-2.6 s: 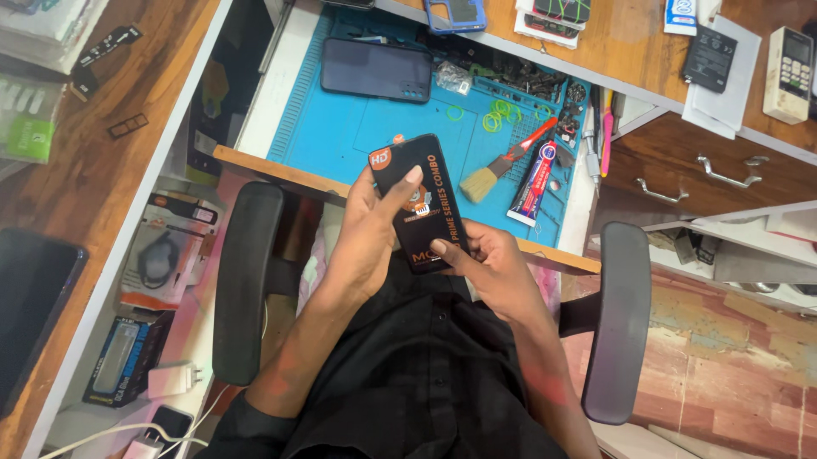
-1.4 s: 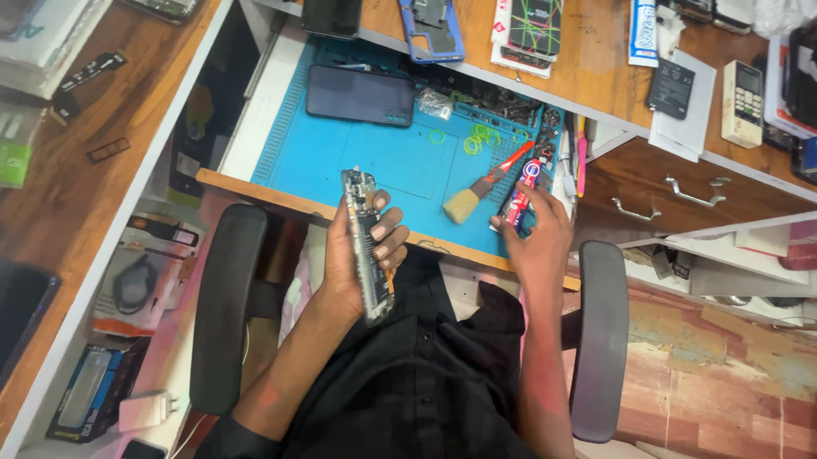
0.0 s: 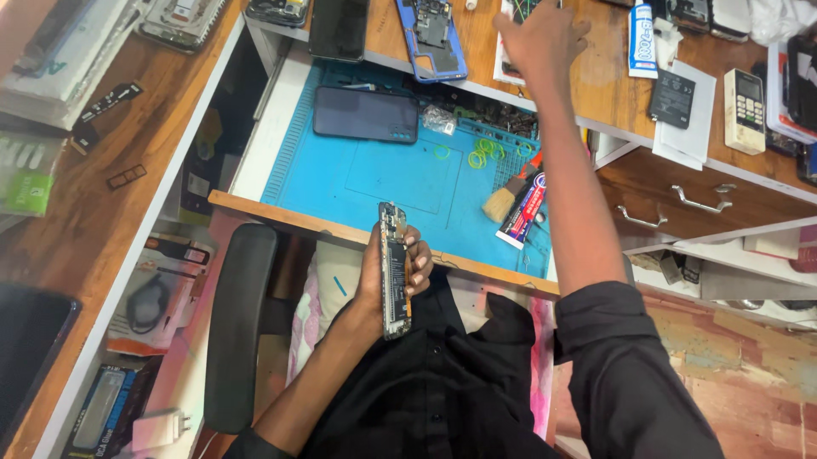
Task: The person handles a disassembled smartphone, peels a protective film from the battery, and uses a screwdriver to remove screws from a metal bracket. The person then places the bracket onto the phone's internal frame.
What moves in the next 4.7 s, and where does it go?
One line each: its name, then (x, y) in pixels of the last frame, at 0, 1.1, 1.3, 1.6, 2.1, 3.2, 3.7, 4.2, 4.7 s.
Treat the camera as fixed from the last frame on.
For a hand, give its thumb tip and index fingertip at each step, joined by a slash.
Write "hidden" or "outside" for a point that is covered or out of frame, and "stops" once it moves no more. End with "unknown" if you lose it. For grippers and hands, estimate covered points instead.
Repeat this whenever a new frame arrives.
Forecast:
phone wrapped in green rubber bands: (521, 13) (555, 21) (588, 41) (641, 51) (600, 52) (603, 51) (608, 60) (613, 73) (613, 73)
red and white ACTIVE box: hidden (543, 48) (593, 44) (639, 54) (574, 55) (578, 52) (586, 68) stops
white and orange MOVIQ box: (511, 54) (511, 54) (511, 54) (511, 54) (511, 54) (511, 54) (511, 54) (528, 71) (537, 75)
black phone frame with silver interior: hidden hidden (580, 54) (619, 60) hidden hidden hidden hidden hidden
right hand: (502, 29)/(546, 5) (531, 28)/(551, 41) (583, 16)/(572, 27) (633, 33)/(607, 39) (572, 84)/(628, 43) (573, 69)/(623, 37) (542, 61)/(574, 22) (524, 117)/(519, 80) (532, 116)/(527, 101)

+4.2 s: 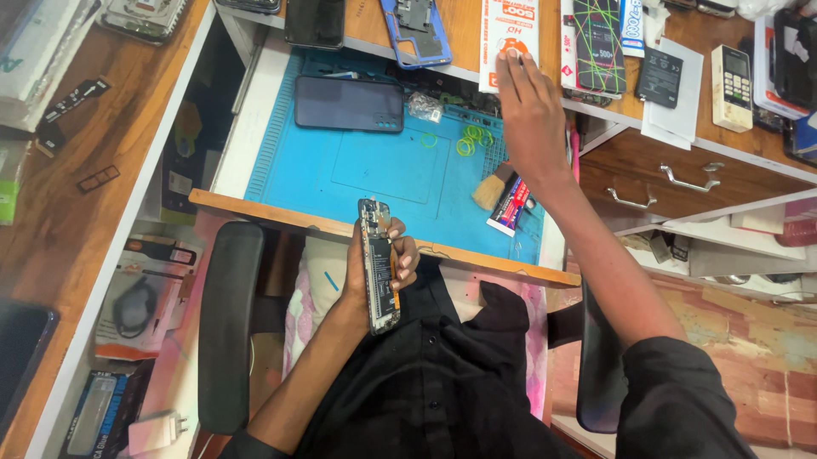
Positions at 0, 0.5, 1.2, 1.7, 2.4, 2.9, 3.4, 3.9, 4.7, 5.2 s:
disassembled smartphone with exposed battery: (379, 265) (380, 266) (380, 267) (381, 265) (381, 267) (382, 267) (379, 268) (364, 256) stops
phone wrapped in green rubber bands: (597, 45) (597, 45) (597, 45) (597, 45) (603, 27) (608, 22) (573, 18) (451, 151) (529, 9) (558, 0)
red and white ACTIVE box: (569, 48) (569, 48) (569, 48) (569, 48) (574, 35) (575, 32) (549, 51) (417, 180) stops
white and orange MOVIQ box: (509, 42) (515, 46) (514, 48) (526, 33) (524, 30) (524, 30) (524, 30) (524, 30) (505, 30) (538, 26)
left hand: (361, 212)/(391, 241) (363, 212)/(393, 242) (361, 211)/(391, 241) (362, 210)/(393, 239) (361, 212)/(393, 240) (365, 210)/(393, 239) (363, 210)/(393, 239) (345, 201)/(374, 227) (340, 197)/(367, 226) (337, 198)/(369, 224)
right hand: (512, 96)/(506, 57) (520, 94)/(514, 78) (520, 80)/(513, 70) (517, 82)/(521, 56) (570, 53)/(621, 25) (585, 53)/(638, 22) (561, 64)/(584, 29) (441, 185)/(472, 135) (502, 26)/(557, 3) (524, 33)/(572, 9)

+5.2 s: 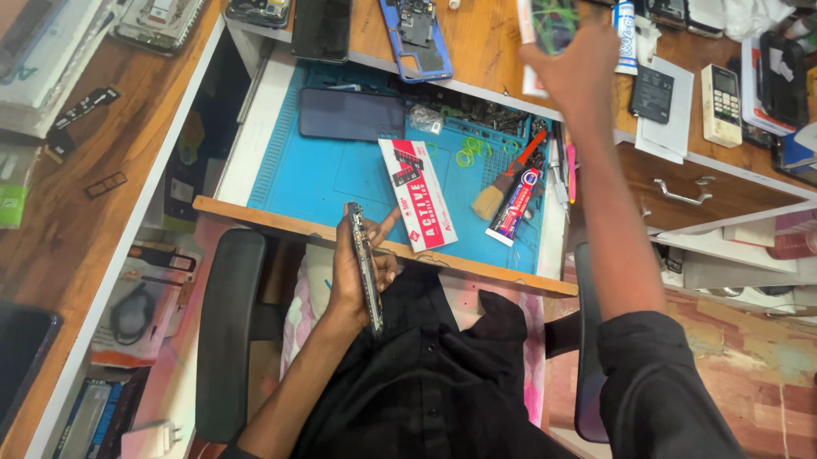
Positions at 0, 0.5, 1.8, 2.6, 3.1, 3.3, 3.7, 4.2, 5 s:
disassembled smartphone with exposed battery: (365, 268) (365, 269) (363, 239) (419, 208) (451, 193) (448, 196) stops
phone wrapped in green rubber bands: (555, 23) (587, 42) stops
red and white ACTIVE box: (417, 194) (417, 194) (442, 195) (446, 205) stops
white and orange MOVIQ box: (536, 46) (566, 54) (575, 57) stops
blue phone back cover: (415, 36) (415, 36) (415, 36) (415, 36) (415, 36) (415, 36) (415, 36) (408, 41) (357, 198)
large black motherboard bracket: (415, 27) (415, 27) (415, 27) (415, 27) (415, 27) (415, 27) (415, 27) (414, 30) (342, 194)
left hand: (341, 212)/(372, 238) (340, 210)/(369, 237) (348, 184)/(381, 207) (384, 133)/(445, 175) (417, 178)/(412, 164) (427, 209)/(422, 170) (427, 212)/(422, 170) (398, 162)/(398, 155) (319, 160)/(315, 146)
right hand: (522, 52)/(568, 30) (555, 77)/(606, 37) (421, 238)/(455, 177) (455, 231)/(442, 220) (476, 212)/(473, 210) (472, 218)/(474, 211) (462, 175)/(467, 157) (446, 97)/(436, 82) (436, 212)/(411, 207)

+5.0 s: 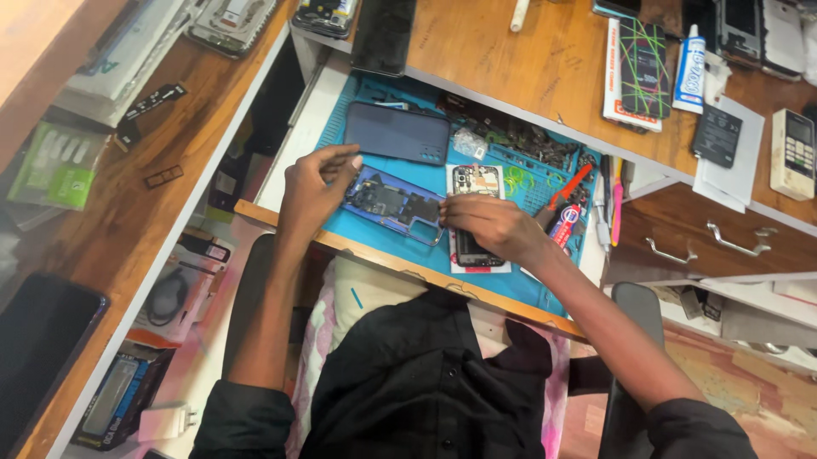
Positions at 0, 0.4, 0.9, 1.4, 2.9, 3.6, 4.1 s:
blue phone back cover: (393, 204) (383, 197) stops
large black motherboard bracket: (379, 198) (362, 191) (337, 190) (330, 143) (384, 186) stops
narrow black speaker bracket: (423, 209) (430, 204) (421, 207) (362, 180) (475, 229) (494, 249) (481, 252)
left hand: (360, 161)/(356, 147) (359, 198)/(351, 170) (351, 207)/(344, 189) (321, 162)/(306, 137) (440, 228)/(440, 225) (438, 241)/(440, 227) (471, 250)/(473, 204)
right hand: (468, 226)/(444, 218) (450, 218)/(433, 213) (427, 214)/(415, 204) (366, 195)/(379, 188) (492, 247)/(500, 236) (524, 242)/(520, 237) (509, 254)/(510, 248)

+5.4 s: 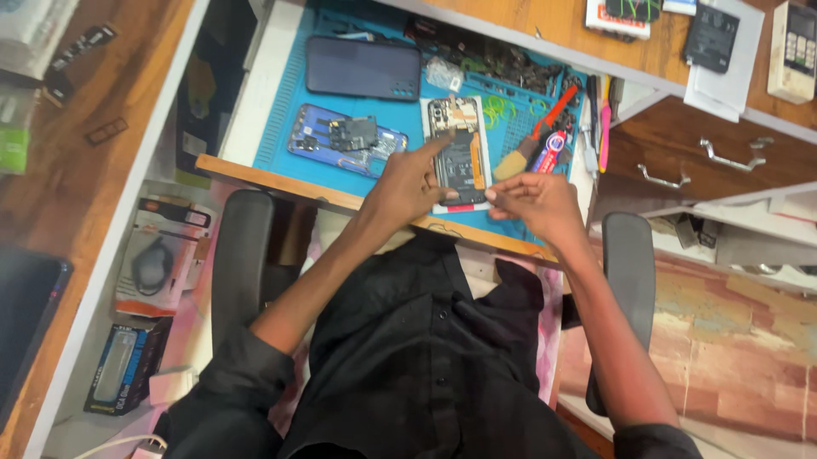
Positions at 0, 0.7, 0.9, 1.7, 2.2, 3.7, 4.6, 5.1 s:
blue phone back cover: (347, 142) (347, 142) (353, 158) (372, 122) stops
large black motherboard bracket: (354, 134) (359, 130) (348, 123) (332, 103) (333, 109) (346, 119) (354, 126) (356, 134)
silver precision screwdriver: (588, 144) (588, 144) (588, 144) (555, 130) (415, 116) (457, 107) (456, 109) (510, 144)
left hand: (450, 195)/(450, 134) (361, 151)/(346, 110) (357, 142)/(339, 104) (345, 111)/(335, 111) (350, 114)/(334, 100) (357, 112)/(344, 85) (356, 114)/(350, 87) (358, 113)/(351, 91)
right hand: (491, 194)/(491, 190) (580, 159)/(584, 154) (612, 152)/(618, 147) (553, 142)/(553, 128) (409, 134)/(424, 73) (460, 110)/(476, 72) (461, 111)/(475, 70) (514, 143)/(526, 117)

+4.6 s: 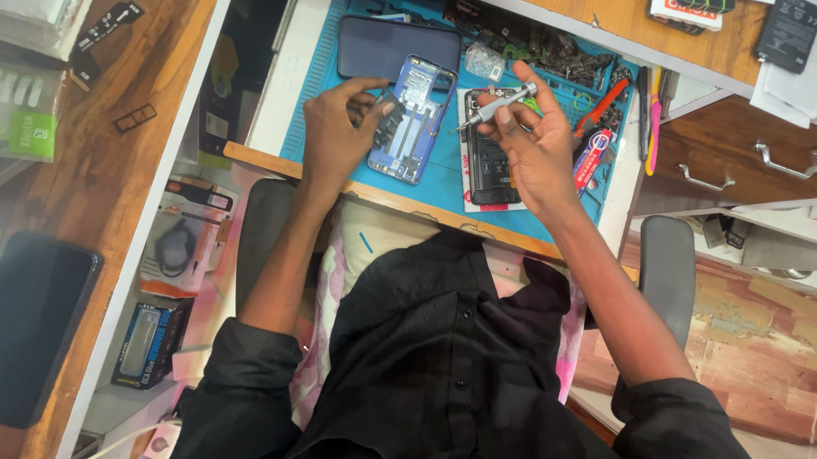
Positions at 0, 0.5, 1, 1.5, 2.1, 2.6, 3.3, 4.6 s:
silver precision screwdriver: (498, 108) (551, 147) (476, 144) (412, 139) (514, 143) (564, 183) (559, 186) (568, 184)
left hand: (390, 108)/(385, 80) (392, 107)/(386, 83) (393, 137)/(391, 97) (385, 131)/(382, 96) (408, 112)/(415, 100) (526, 208)/(518, 177) (513, 203)/(514, 193) (510, 205)/(513, 190)
right hand: (502, 111)/(517, 66) (554, 146)/(567, 117) (474, 146)/(503, 103) (407, 149)/(432, 94) (515, 146)/(541, 109) (569, 186)/(595, 152) (559, 187)/(588, 152) (570, 186)/(603, 152)

